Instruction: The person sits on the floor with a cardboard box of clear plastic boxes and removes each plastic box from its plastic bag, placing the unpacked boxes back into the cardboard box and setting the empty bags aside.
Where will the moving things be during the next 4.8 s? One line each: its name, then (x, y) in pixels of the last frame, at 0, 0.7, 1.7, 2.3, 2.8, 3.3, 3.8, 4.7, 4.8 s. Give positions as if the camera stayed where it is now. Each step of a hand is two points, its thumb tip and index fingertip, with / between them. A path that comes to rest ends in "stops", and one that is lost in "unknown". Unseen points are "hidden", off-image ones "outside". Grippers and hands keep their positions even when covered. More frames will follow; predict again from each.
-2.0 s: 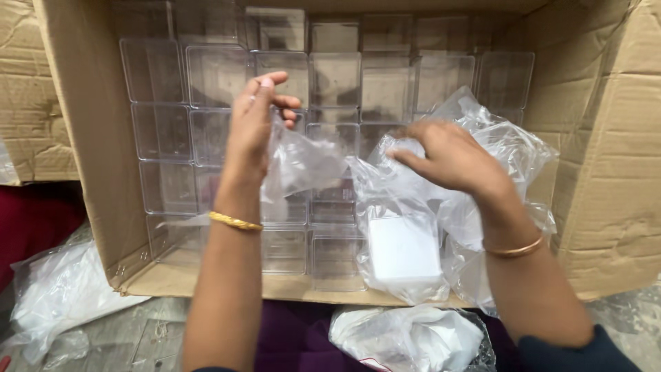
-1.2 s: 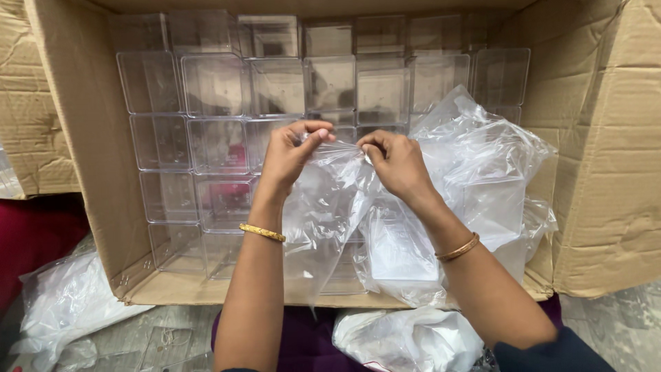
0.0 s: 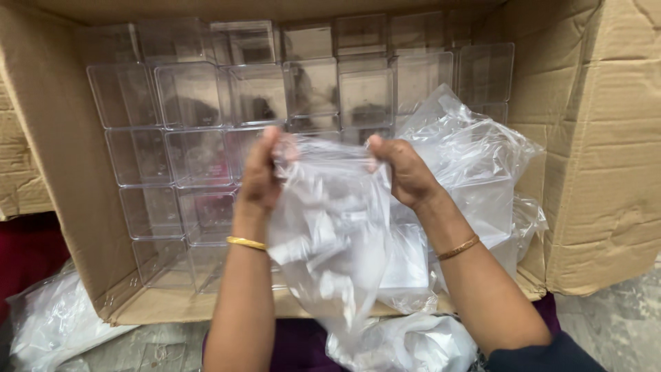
clear plastic bag: (330, 227) (265, 120) (372, 213) (363, 203) (432, 212) (428, 235) stops
clear plastic bag: hidden (266, 250) (266, 250) (266, 250) (344, 231) (350, 231) (356, 201) (353, 172) (358, 164)
left hand: (275, 135)/(286, 149) (222, 66)/(210, 60) (298, 140)/(308, 148) (331, 120)/(328, 124) (329, 119)/(341, 113) (324, 119)/(348, 113) (347, 131)/(356, 140) (349, 89)/(346, 108) (347, 91)/(344, 104)
right hand: (373, 138)/(366, 158) (296, 49)/(292, 33) (364, 120)/(358, 120) (394, 119)/(360, 156) (437, 184)/(431, 208) (379, 157)/(375, 149) (395, 116)/(388, 119) (375, 93)/(368, 98) (370, 94)/(362, 101)

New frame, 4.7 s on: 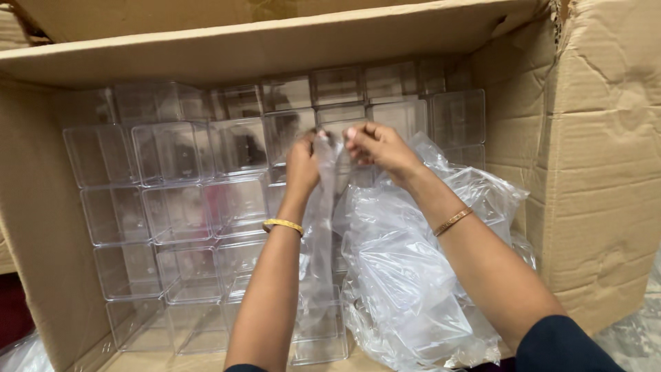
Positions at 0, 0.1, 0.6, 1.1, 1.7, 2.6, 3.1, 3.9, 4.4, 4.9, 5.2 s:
bunch of clear plastic bags with boxes inside: (429, 258) (429, 258) (429, 258) (429, 258) (429, 258) (429, 258) (429, 258) (402, 275) (385, 280) (320, 248) (318, 238)
clear plastic bag: (323, 222) (328, 214) (351, 200) (345, 182) (341, 182) (317, 220) (310, 357) (377, 348) hidden hidden hidden
left hand: (323, 130)/(322, 147) (321, 132)/(320, 143) (295, 127)/(306, 142) (309, 117)/(300, 122) (317, 118)/(317, 112) (275, 151)/(283, 166) (342, 208)/(335, 208) (382, 211)/(388, 190) (394, 165)/(392, 148) (302, 120)/(298, 116) (283, 124)/(279, 122)
right hand: (347, 135)/(342, 139) (342, 137)/(336, 143) (374, 152)/(375, 168) (371, 110)/(366, 103) (388, 119)/(380, 112) (342, 138)/(323, 147) (314, 307)/(309, 303) (431, 184)/(428, 174) (408, 180)/(415, 119) (475, 224)/(475, 211) (410, 247)/(407, 240)

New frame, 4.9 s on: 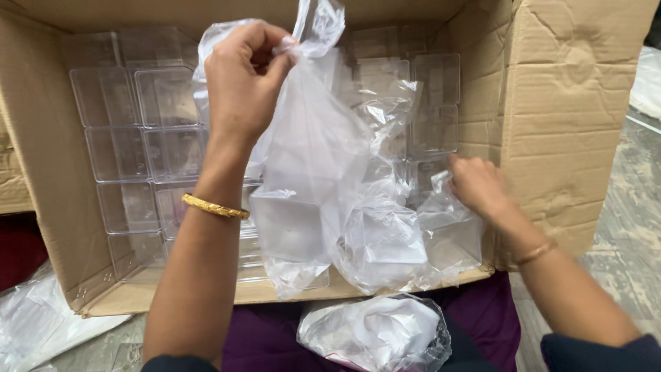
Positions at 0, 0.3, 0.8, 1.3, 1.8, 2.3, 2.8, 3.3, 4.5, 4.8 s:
bunch of clear plastic bags with boxes inside: (305, 155) (303, 149) (266, 156) (275, 147) (349, 171) (366, 180) (380, 179) (406, 162) (446, 159) (450, 152)
left hand: (292, 51)/(288, 46) (275, 58)/(271, 55) (238, 55)/(237, 53) (241, 52)/(238, 52) (317, 69)/(310, 60) (380, 87)/(370, 78) (352, 114)/(346, 110) (362, 259)/(363, 239) (356, 257)/(354, 242) (346, 241)/(348, 237)
right hand: (452, 178)/(452, 166) (391, 196)/(389, 191) (406, 184)/(400, 166) (421, 178)/(420, 164) (422, 131)/(426, 119) (377, 110)/(379, 77) (396, 105)/(395, 101) (437, 100)/(439, 95) (501, 81)/(508, 81) (519, 60)/(528, 60)

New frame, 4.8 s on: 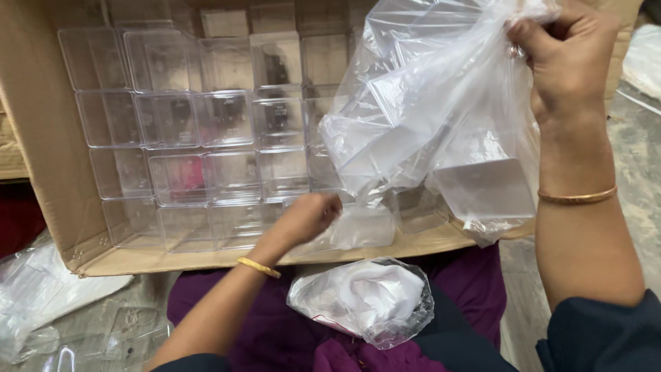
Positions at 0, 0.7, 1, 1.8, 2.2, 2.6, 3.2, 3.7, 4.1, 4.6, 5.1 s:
bunch of clear plastic bags with boxes inside: (439, 119) (458, 108) (413, 147) (400, 156) (456, 141) (580, 190) outside (647, 151) (578, 109) (559, 120) (587, 139)
left hand: (337, 213)/(339, 209) (327, 159)/(326, 154) (379, 88)/(386, 79) (412, 105)/(416, 67) (440, 83)/(463, 42) outside (530, 134)/(527, 114) (493, 137)/(498, 117) (503, 136)/(509, 115) (505, 131)/(508, 114) (505, 129)/(512, 112)
right hand: (508, 22)/(517, 20) (504, 34)/(511, 29) (428, 83)/(427, 78) (406, 111)/(407, 111) (456, 92)/(456, 92) (618, 121)/(626, 127) outside outside (605, 114)/(610, 115) (569, 123)/(575, 119) (552, 96)/(580, 72)

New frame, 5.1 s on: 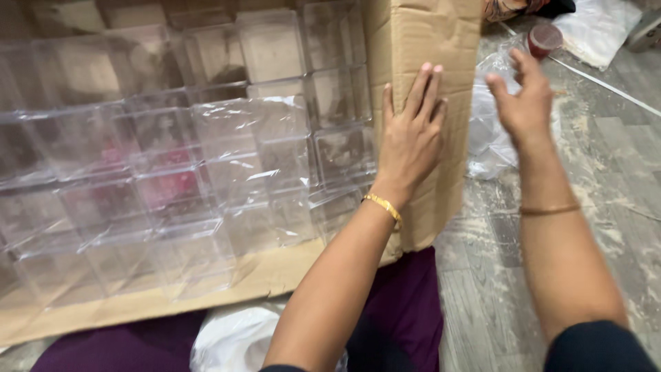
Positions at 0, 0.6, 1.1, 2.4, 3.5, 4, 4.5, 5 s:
clear plastic bag: (256, 165) (256, 165) (260, 164) (224, 201) (175, 179) (169, 166) (202, 195) (208, 191)
clear plastic box: hidden hidden hidden hidden hidden (167, 137) (185, 154) (190, 154)
left hand: (435, 123)/(441, 102) (216, 147)/(209, 121) (211, 182)/(205, 169) (184, 164)/(178, 139) (93, 132)/(95, 149) (116, 126)/(128, 106) (134, 138)/(156, 145) (142, 144)/(156, 159)
right hand: (488, 77)/(517, 48) (317, 153)/(316, 126) (267, 115)/(269, 93) (237, 164)/(239, 153) (189, 99)/(173, 90) (198, 107)/(173, 90) (215, 118)/(210, 119) (214, 150)/(210, 128)

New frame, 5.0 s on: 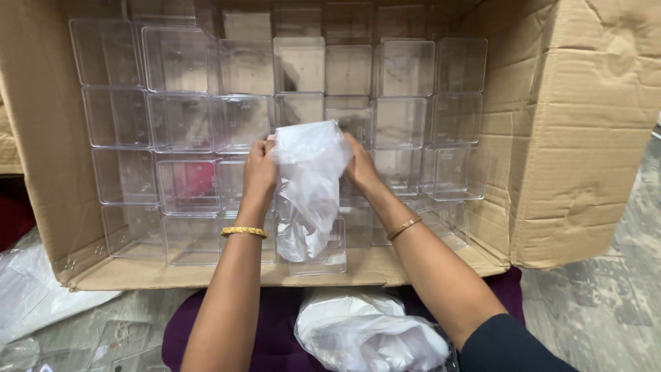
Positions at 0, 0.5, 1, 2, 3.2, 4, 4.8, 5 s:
clear plastic bag: (310, 186) (357, 206) (471, 153) (605, 245) stops
clear plastic box: (308, 150) (369, 235) (478, 160) hidden hidden hidden hidden hidden
clear plastic box: (318, 248) (317, 245) (315, 242) (352, 235) stops
clear plastic box: hidden hidden (438, 228) (438, 228) (439, 224) (398, 231) stops
left hand: (271, 136)/(274, 151) (346, 117)/(339, 124) (340, 239)/(337, 202) (374, 237)/(365, 203) (372, 208)/(363, 197) (373, 212)/(364, 202) (329, 195)/(325, 177) (336, 194)/(333, 181)
right hand: (332, 149)/(332, 130) (394, 158)/(358, 156) (558, 162)/(523, 149) outside (403, 206)/(450, 167) (415, 188)/(443, 161) (416, 192)/(428, 169) (429, 264)/(424, 251)

